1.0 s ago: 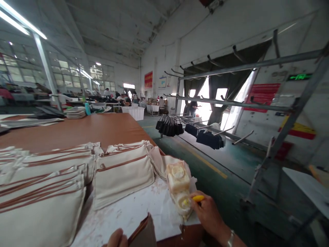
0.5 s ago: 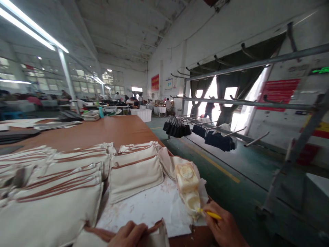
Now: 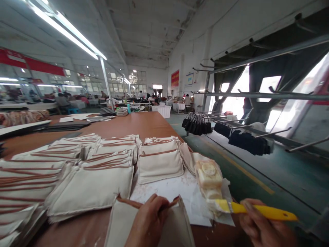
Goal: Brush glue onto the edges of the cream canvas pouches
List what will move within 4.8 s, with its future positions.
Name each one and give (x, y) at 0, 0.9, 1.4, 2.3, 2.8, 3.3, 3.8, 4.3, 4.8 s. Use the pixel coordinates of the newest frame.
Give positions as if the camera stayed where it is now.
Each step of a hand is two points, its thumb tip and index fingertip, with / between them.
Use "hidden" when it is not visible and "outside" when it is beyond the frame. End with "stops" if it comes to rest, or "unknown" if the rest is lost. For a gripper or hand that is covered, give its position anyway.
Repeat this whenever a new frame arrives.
yellow glue brush: (249, 210) (228, 212) (242, 206) (259, 229) (249, 228) (242, 227) (237, 227) (247, 233) (245, 234)
cream canvas pouch: (149, 225) (161, 246) (155, 223) (144, 246) (145, 238) outside outside outside outside
left hand: (164, 209)/(169, 211) (174, 218)/(177, 225) (177, 243)/(183, 240) outside (156, 225)/(167, 225) (142, 227)/outside (166, 227)/(164, 218) (155, 241)/(156, 242) outside
right hand: (246, 203)/(244, 209) (218, 202)/(216, 206) (237, 196)/(236, 202) (231, 224)/(234, 238) unknown

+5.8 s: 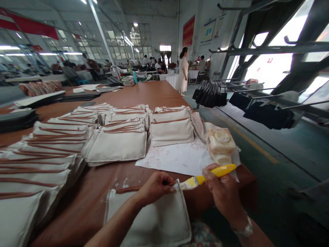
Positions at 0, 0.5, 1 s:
yellow glue brush: (208, 176) (204, 172) (198, 179)
left hand: (175, 191)/(173, 192) (177, 196)/(176, 195) (172, 195)/(171, 198)
right hand: (205, 170)/(205, 176) (197, 167)/(197, 172) (198, 174)/(198, 180)

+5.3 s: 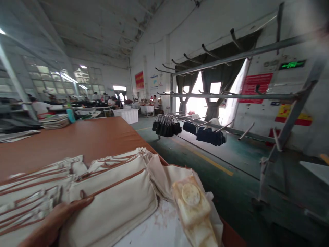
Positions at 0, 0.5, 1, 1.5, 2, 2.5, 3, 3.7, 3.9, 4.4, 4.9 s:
yellow glue brush: hidden hidden hidden outside outside (226, 246) outside outside hidden outside hidden
cream canvas pouch: hidden (109, 224) outside outside outside hidden hidden hidden hidden hidden hidden

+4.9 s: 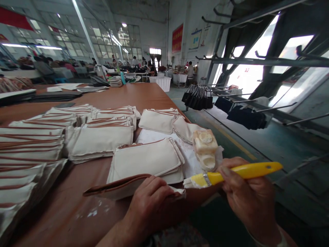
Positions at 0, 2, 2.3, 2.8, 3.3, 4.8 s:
yellow glue brush: hidden (288, 196) (264, 195) (248, 194) (251, 198) (189, 191)
cream canvas pouch: (131, 190) (149, 195) (132, 212) (131, 213) (131, 227) (136, 232)
left hand: (173, 196)/(175, 195) (137, 160)/(134, 190) (151, 178)/(143, 184) (157, 189)/(158, 186) (151, 208)/(152, 206) (169, 211)/(168, 209)

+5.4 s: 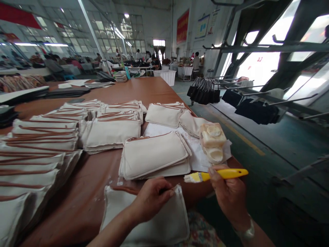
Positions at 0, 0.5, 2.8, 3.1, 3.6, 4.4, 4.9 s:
yellow glue brush: (216, 176) (207, 189) hidden (234, 153) (229, 154) (252, 165) (243, 170)
cream canvas pouch: (147, 215) (126, 212) (108, 140) stops
cream canvas pouch: (154, 153) (154, 153) (151, 156) (151, 167) (157, 175) (150, 185) (147, 193)
left hand: (173, 191)/(171, 197) (173, 212)/(175, 216) (165, 138)/(165, 137) (170, 148)/(171, 147) (174, 158)/(174, 163) (168, 173)/(169, 175) (167, 173)/(164, 178)
right hand: (211, 171)/(209, 174) (207, 180)/(207, 189) unknown

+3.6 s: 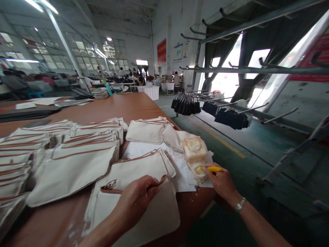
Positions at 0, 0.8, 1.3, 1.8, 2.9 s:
yellow glue brush: (212, 169) (232, 181) (223, 192) (190, 198) (187, 214)
cream canvas pouch: (135, 214) (124, 232) outside outside outside
left hand: (154, 188)/(155, 193) (147, 209)/(148, 212) (146, 210)/(142, 218) (148, 221)/(146, 217) outside
right hand: (207, 168)/(205, 168) (226, 178)/(223, 177) (221, 183)/(227, 197) (191, 187)/(191, 192) (183, 203)/(187, 215)

